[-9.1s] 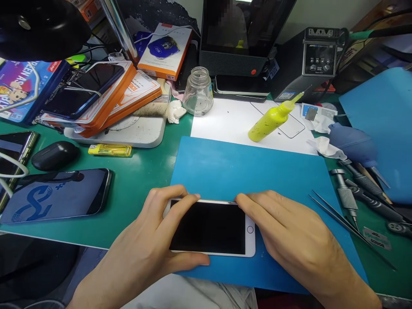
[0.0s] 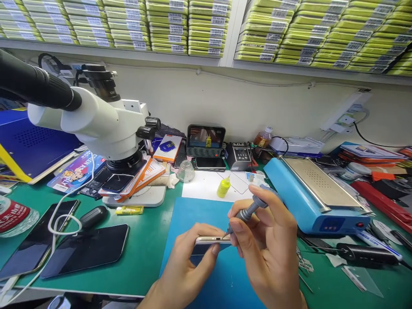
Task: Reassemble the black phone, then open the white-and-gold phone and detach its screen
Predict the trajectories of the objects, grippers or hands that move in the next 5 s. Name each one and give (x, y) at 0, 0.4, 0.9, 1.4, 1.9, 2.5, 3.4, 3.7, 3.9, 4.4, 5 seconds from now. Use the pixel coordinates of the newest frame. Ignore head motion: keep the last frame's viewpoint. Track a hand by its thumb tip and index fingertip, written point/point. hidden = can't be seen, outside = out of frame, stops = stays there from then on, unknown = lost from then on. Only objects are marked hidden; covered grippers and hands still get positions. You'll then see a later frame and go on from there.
grey precision screwdriver: (245, 215) (238, 217) (240, 223) (235, 218) (235, 216) (237, 214) (240, 212) (238, 215) (238, 217) (234, 220) (231, 219)
right hand: (236, 218)/(249, 189) (238, 225)/(244, 190) (229, 231)/(240, 203) (231, 227)/(237, 195) (241, 218)/(234, 186) (243, 218)/(235, 186) (238, 213)/(255, 183) (235, 215)/(250, 187) (234, 219)/(248, 192) (217, 226)/(229, 199) (220, 223)/(224, 203)

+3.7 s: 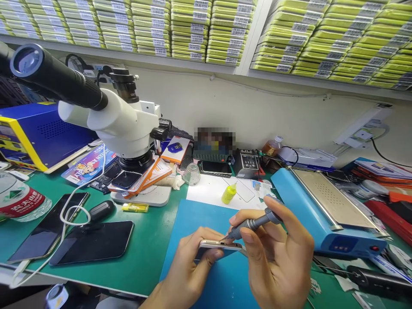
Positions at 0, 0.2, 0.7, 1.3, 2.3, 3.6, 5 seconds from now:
white-and-gold phone: (220, 248) (219, 248) (212, 249) (215, 248) (214, 245) (220, 246) (212, 277)
grey precision screwdriver: (248, 226) (249, 228) (245, 230) (242, 229) (240, 222) (247, 222) (285, 263)
left hand: (221, 252)/(228, 248) (220, 250)/(227, 248) (219, 249)/(228, 248) (219, 248)/(226, 249) (220, 246)/(226, 249) (222, 249)/(229, 246) (229, 245)/(224, 235)
right hand: (245, 225)/(264, 199) (244, 229)/(261, 203) (226, 234)/(242, 209) (229, 232)/(236, 212) (236, 227)/(236, 194) (245, 222)/(259, 195) (300, 257)/(294, 238)

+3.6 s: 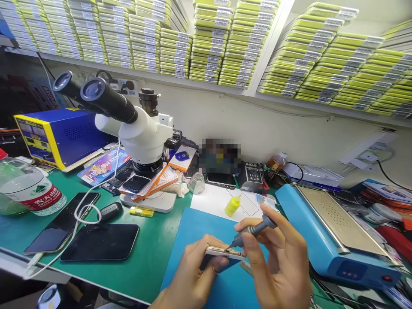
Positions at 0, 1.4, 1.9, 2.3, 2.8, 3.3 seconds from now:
white-and-gold phone: (223, 257) (213, 290) stops
grey precision screwdriver: (251, 233) (287, 283) (286, 280) (273, 274) (282, 274) (284, 259)
left hand: (225, 259)/(232, 258) (231, 259)/(226, 248) (243, 270)/(239, 255) (247, 279)/(241, 264) (213, 227)/(210, 215) (205, 225)/(203, 214)
right hand: (249, 233)/(262, 208) (303, 276)/(297, 258) (302, 276)/(296, 258) (280, 270)/(280, 251) (294, 271)/(295, 255) (276, 263)/(285, 245)

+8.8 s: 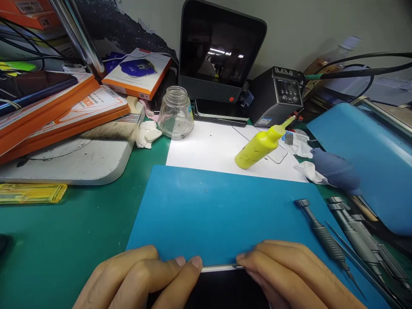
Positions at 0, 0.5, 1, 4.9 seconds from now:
white-and-gold phone: hidden hidden outside (242, 294)
thin metal razor blade: hidden hidden (234, 256) (260, 253)
yellow squeeze bottle: (259, 148) (259, 148) (259, 148) (269, 146)

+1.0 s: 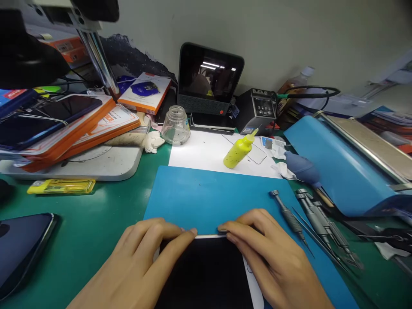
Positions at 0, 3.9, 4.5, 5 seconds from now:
white-and-gold phone: (206, 273) (226, 257) (219, 266) (216, 269)
thin metal razor blade: (221, 232) (239, 228) (231, 226) (225, 224)
yellow squeeze bottle: (238, 150) (247, 149) stops
left hand: (195, 307)/(194, 232) (210, 257)/(235, 227) (213, 298)/(232, 221) (210, 293)/(229, 227)
right hand: (238, 232)/(220, 229) (242, 146)/(242, 136) (256, 245)/(237, 230) (240, 229)/(224, 235)

